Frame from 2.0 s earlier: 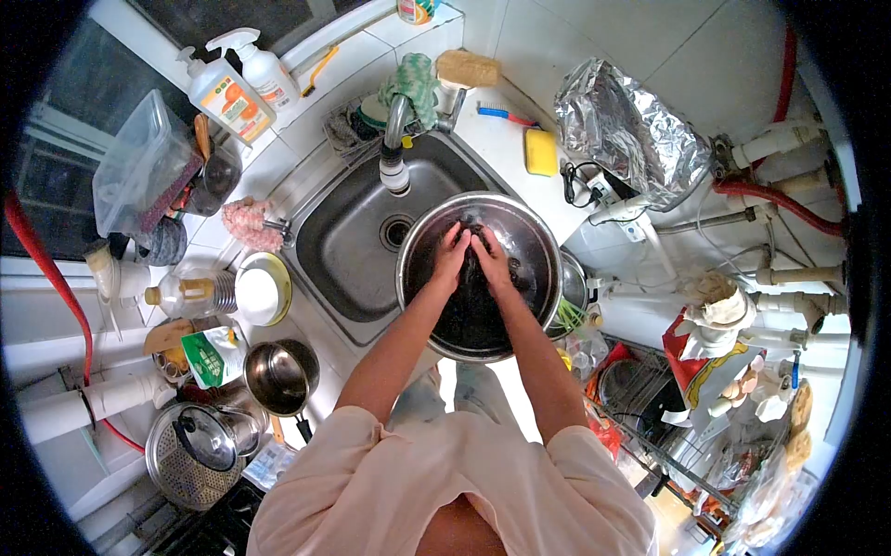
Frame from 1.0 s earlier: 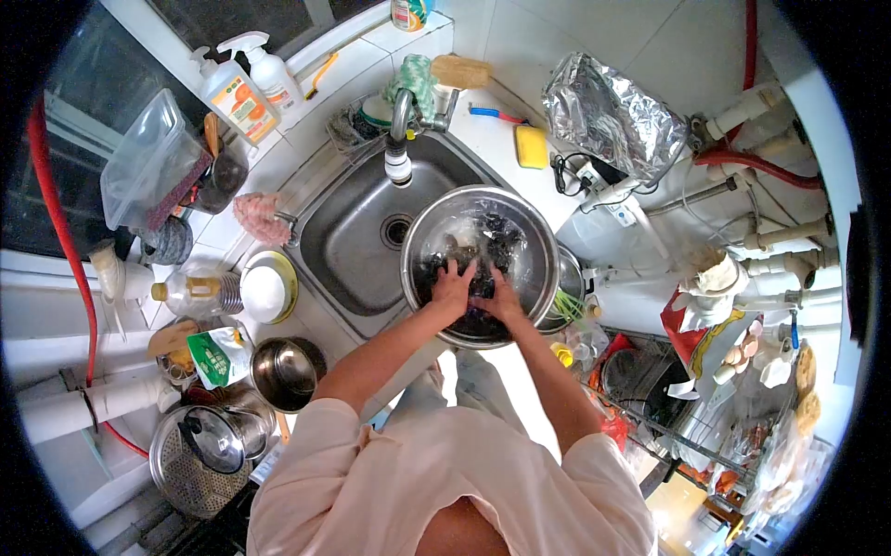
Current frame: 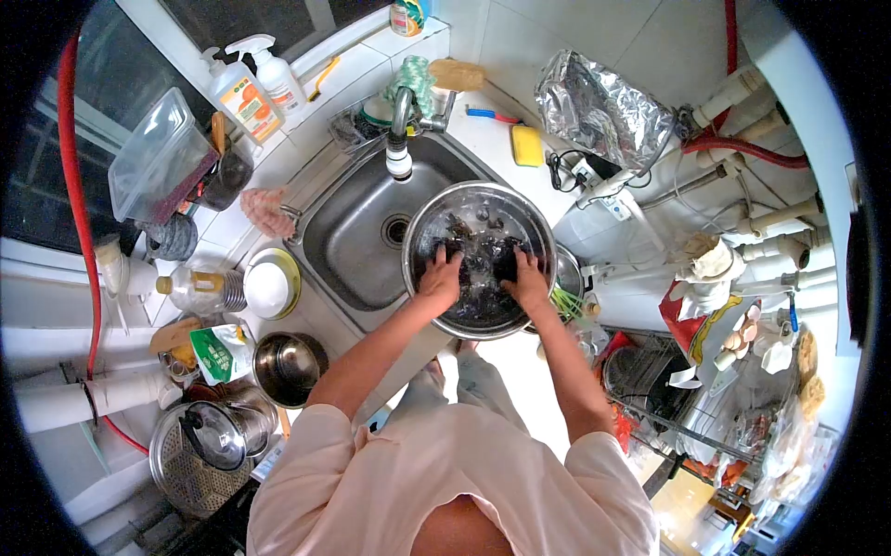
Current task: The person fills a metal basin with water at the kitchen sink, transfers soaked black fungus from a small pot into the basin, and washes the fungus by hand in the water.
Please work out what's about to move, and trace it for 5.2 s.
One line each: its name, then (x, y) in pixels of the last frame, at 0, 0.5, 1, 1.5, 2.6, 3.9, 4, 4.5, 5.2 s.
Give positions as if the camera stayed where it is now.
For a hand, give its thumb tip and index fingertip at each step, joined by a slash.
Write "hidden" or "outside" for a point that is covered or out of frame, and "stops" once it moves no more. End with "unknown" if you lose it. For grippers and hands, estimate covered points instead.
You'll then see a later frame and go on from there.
left hand: (454, 283)/(457, 257) (466, 274)/(463, 257) (460, 250)/(446, 221) (476, 250)/(467, 239) (489, 277)/(486, 265) (479, 273)/(475, 277) (472, 271)/(468, 269) (480, 237)/(471, 231) (474, 283)/(455, 261)
right hand: (503, 283)/(515, 251) (479, 258)/(483, 250) (504, 248)/(517, 237) (484, 247)/(487, 244) (501, 260)/(499, 263) (485, 277)/(488, 280) (492, 274)/(496, 270) (482, 239)/(487, 234) (486, 278)/(499, 263)

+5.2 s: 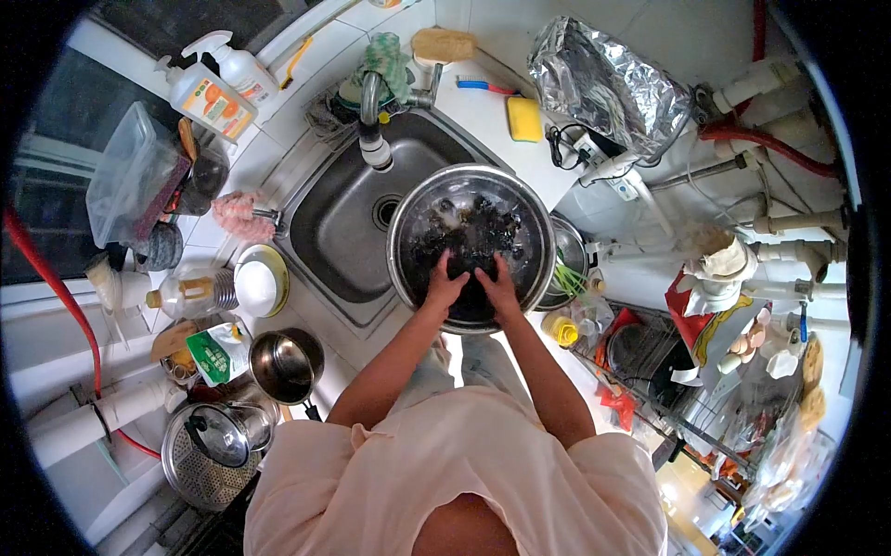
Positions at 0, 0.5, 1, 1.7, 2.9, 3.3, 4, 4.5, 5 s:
left hand: (467, 273)/(447, 249) (457, 215)/(446, 221) (467, 229)/(457, 211) (460, 222)/(445, 199) (458, 219)/(449, 217) (454, 210)/(444, 221) (451, 252)/(449, 239) (456, 280)/(442, 230) (470, 249)/(458, 235)
right hand: (479, 268)/(493, 251) (488, 221)/(492, 227) (476, 230)/(484, 219) (494, 217)/(501, 210) (459, 229)/(464, 221) (471, 211)/(478, 225) (468, 248)/(470, 237) (489, 266)/(507, 242) (476, 235)/(485, 233)

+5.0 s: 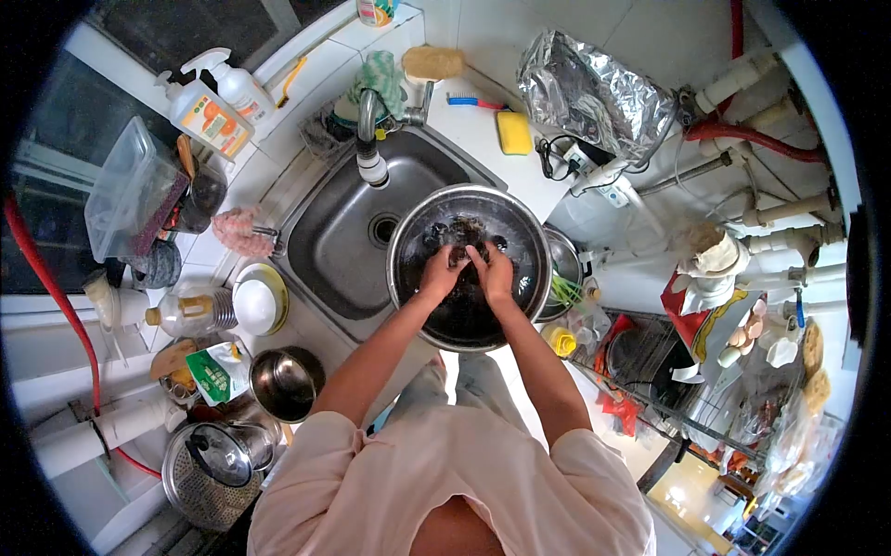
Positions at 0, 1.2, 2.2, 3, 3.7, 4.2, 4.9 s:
left hand: (467, 262)/(455, 248) (461, 244)/(450, 248) (447, 278)/(433, 250) (449, 265)/(435, 256) (454, 275)/(431, 249) (451, 270)/(445, 252) (464, 297)/(463, 271)
right hand: (472, 248)/(481, 245) (487, 231)/(492, 233) (491, 265)/(503, 255) (498, 254)/(511, 242) (481, 241)/(485, 227) (475, 272)/(470, 248) (478, 297)/(478, 266)

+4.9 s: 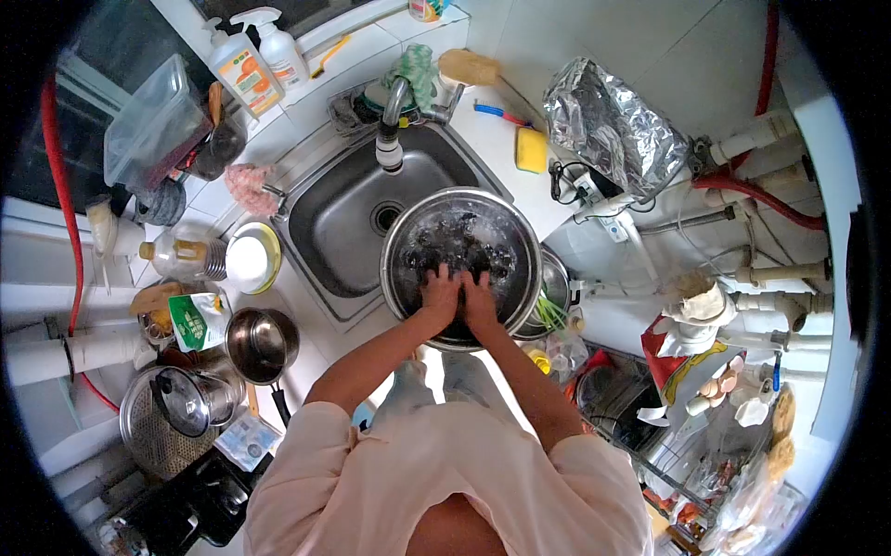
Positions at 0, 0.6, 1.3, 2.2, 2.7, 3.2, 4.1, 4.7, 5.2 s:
left hand: (450, 296)/(454, 271) (440, 263)/(434, 239) (456, 253)/(448, 247) (442, 284)/(439, 254) (442, 259)/(442, 253) (432, 294)/(441, 273) (451, 320)/(457, 302) (534, 373)/(540, 359) (513, 349)/(518, 333)
right hand: (464, 299)/(470, 269) (487, 263)/(503, 256) (483, 248)/(495, 257) (477, 282)/(493, 257) (473, 267)/(477, 259) (456, 295)/(464, 263) (473, 299)/(475, 281) (545, 338)/(543, 332) (523, 316)/(515, 316)

